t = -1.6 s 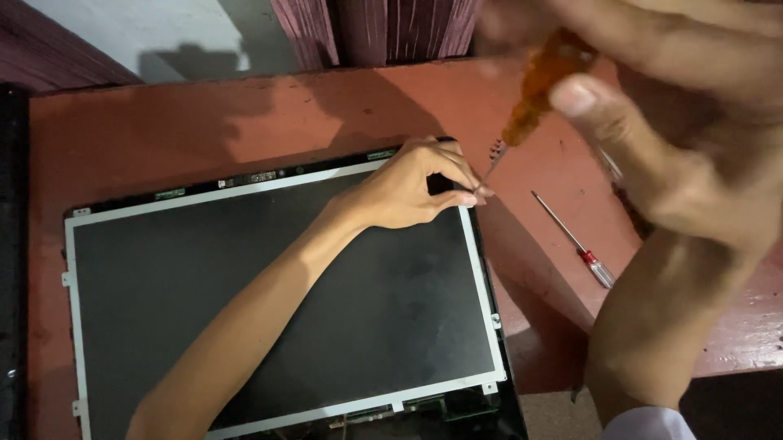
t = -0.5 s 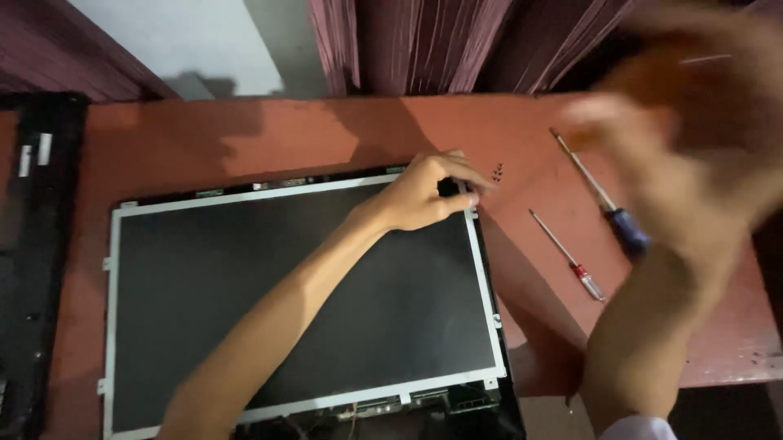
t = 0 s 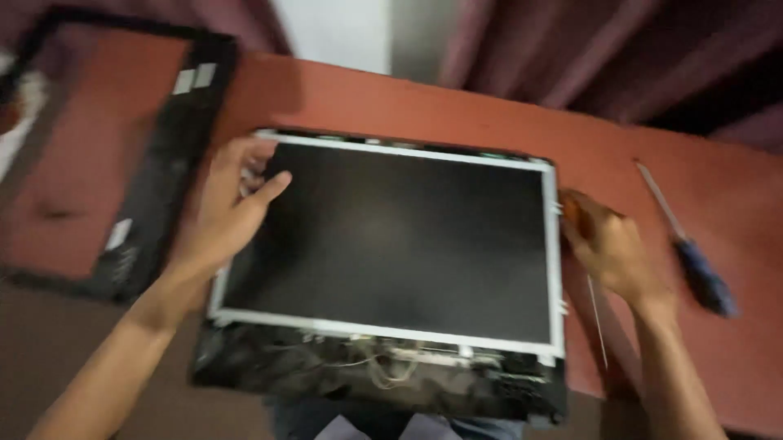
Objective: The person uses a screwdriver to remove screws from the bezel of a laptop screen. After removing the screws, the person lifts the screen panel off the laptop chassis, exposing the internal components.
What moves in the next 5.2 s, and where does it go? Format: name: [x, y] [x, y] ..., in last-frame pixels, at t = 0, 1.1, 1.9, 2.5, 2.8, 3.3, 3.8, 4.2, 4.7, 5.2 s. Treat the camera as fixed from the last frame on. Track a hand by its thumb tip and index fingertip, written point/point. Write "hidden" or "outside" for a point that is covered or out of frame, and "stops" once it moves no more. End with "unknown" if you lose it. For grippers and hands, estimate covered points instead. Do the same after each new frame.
orange-handled screwdriver: [579, 238] hidden [566, 228] stops
silver-framed LCD panel: [391, 242] [392, 244] [388, 240] [382, 238] [381, 241] [377, 238] [379, 234] [377, 230] [373, 228] [398, 214]
left hand: [283, 179]/[272, 152] [241, 188]/[247, 204] [262, 211]/[242, 216] [257, 212]/[232, 223] [248, 214]/[242, 210] [251, 214]/[203, 236] [249, 194]/[222, 219] [235, 183]/[216, 206] [234, 175]/[225, 194] [224, 191]/[237, 183]
right hand: [564, 219]/[561, 193] [555, 265]/[559, 239] [552, 261]/[561, 251] [552, 256]/[556, 248] [552, 258]/[558, 244] [550, 267]/[557, 241] [537, 245]/[551, 217] [483, 371]/[455, 299] [483, 328]/[455, 300] [580, 270]/[549, 256]

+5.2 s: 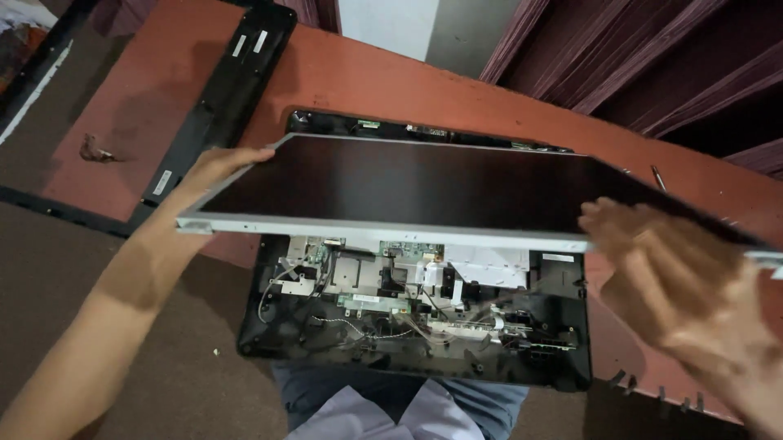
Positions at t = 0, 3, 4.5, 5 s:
silver-framed LCD panel: [447, 186] hidden [348, 144] [377, 122]
grey display cable: [279, 279] [279, 279] [350, 291] [342, 263]
right hand: [619, 238]/[595, 223] [661, 255]/[664, 271] [370, 207]/[373, 214] [396, 195]/[376, 196]

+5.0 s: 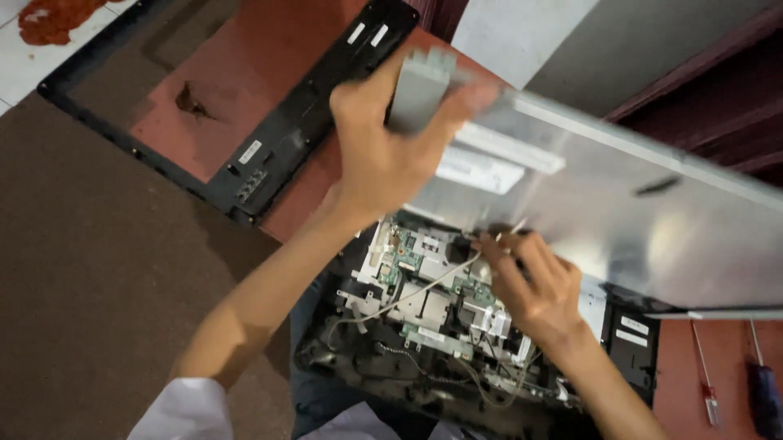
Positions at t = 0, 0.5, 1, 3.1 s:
silver-framed LCD panel: [612, 208] [608, 177] [593, 168] [606, 86]
grey display cable: [416, 292] [416, 294] [420, 277] [394, 306]
left hand: [478, 101]/[469, 91] [492, 34]/[475, 33] [483, 39]/[462, 42] [346, 88]/[333, 28]
right hand: [501, 242]/[486, 241] [484, 221]/[485, 226] [473, 222]/[482, 225] outside

